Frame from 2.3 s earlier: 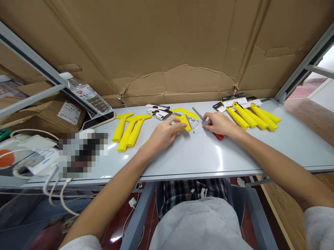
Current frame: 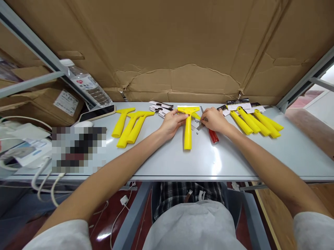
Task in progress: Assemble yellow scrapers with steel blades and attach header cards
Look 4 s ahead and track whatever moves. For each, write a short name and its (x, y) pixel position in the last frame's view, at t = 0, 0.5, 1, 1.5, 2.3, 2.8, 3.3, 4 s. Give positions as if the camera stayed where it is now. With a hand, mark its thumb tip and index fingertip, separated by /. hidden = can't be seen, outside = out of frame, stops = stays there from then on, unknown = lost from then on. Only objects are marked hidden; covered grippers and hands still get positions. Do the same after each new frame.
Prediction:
yellow scraper with steel blade: (188, 125) (189, 126) (189, 127) (191, 134) (188, 136) (186, 129) (186, 125) (188, 127)
red-handled screwdriver: (210, 129) (210, 129) (210, 129) (210, 129) (210, 129) (210, 129) (210, 129) (220, 95)
left hand: (190, 116)/(186, 112) (191, 117)/(188, 113) (193, 117)/(189, 113) (198, 124)/(195, 119) (197, 125)/(197, 122) (194, 120)/(193, 116) (186, 116)/(183, 113) (189, 118)/(186, 114)
right hand: (204, 120)/(202, 123) (202, 120)/(200, 123) (205, 115)/(204, 117) (196, 116)/(195, 117) (196, 117)/(197, 118) (199, 111)/(201, 113) (214, 122)/(207, 119) (216, 98)/(216, 96)

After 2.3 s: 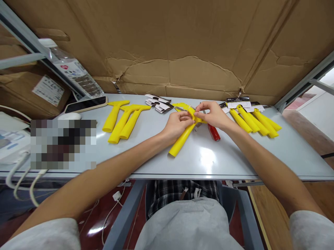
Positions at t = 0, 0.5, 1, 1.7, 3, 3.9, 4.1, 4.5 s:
yellow scraper with steel blade: (186, 133) (184, 125) (184, 122) (187, 124) (187, 126) stops
red-handled screwdriver: (212, 128) (212, 128) (212, 128) (222, 91) (208, 60) (211, 63) (212, 65) (211, 61)
left hand: (196, 122)/(196, 118) (193, 117)/(192, 112) (185, 112)/(182, 108) (187, 114)/(185, 110) (190, 115)/(188, 111) (191, 117)/(191, 113) stops
right hand: (195, 114)/(196, 114) (198, 107)/(200, 109) (213, 120)/(206, 116) (218, 93)/(218, 91) (199, 47)/(210, 51) (204, 45)/(214, 54) (207, 43)/(215, 53) (204, 42)/(214, 50)

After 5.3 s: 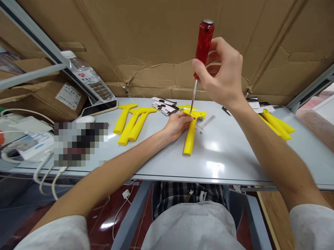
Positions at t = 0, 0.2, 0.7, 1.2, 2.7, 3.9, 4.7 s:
red-handled screwdriver: (199, 67) (195, 68) (209, 65) (211, 71) (217, 75) stops
right hand: (191, 61)/(200, 58) (187, 63)/(195, 58) (210, 63)/(215, 24) (225, 53)/(224, 23) (219, 48)/(231, 50) (224, 71)/(217, 50) (220, 69)/(214, 43)

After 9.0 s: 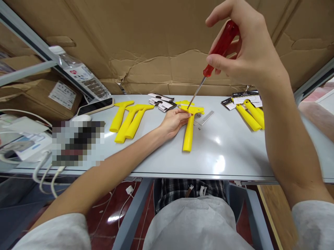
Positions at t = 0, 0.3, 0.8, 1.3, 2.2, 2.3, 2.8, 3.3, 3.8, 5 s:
right hand: (216, 63)/(206, 28) (219, 63)/(206, 27) (217, 62)/(207, 29) (215, 65)/(206, 28) (211, 69)/(207, 32) (211, 66)/(207, 32) (211, 61)/(207, 35) (213, 62)/(207, 31) (210, 59)/(209, 39) (213, 65)/(209, 38)

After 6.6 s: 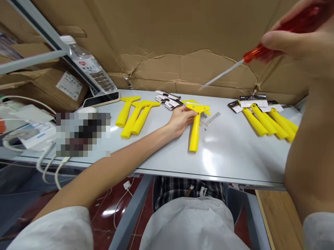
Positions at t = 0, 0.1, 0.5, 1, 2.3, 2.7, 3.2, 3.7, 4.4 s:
yellow scraper with steel blade: (196, 125) (196, 126) (195, 121) (188, 121) (208, 115) (212, 116) stops
red-handled screwdriver: (258, 52) (263, 54) (231, 104) (223, 113) (233, 119) stops
left hand: (199, 114)/(195, 109) (199, 114)/(196, 109) (195, 108)/(193, 105) (194, 106)/(192, 104) (192, 107)/(187, 99) (193, 115)/(196, 115) (162, 98)/(167, 89) (163, 101)/(168, 95) (167, 94)/(168, 87)
right hand: (253, 41)/(281, 28) (260, 50)/(288, 36) (235, 106)/(241, 110) (226, 118)/(227, 118) (202, 122)/(205, 114) (204, 123)/(208, 116) (205, 126)/(208, 118) stops

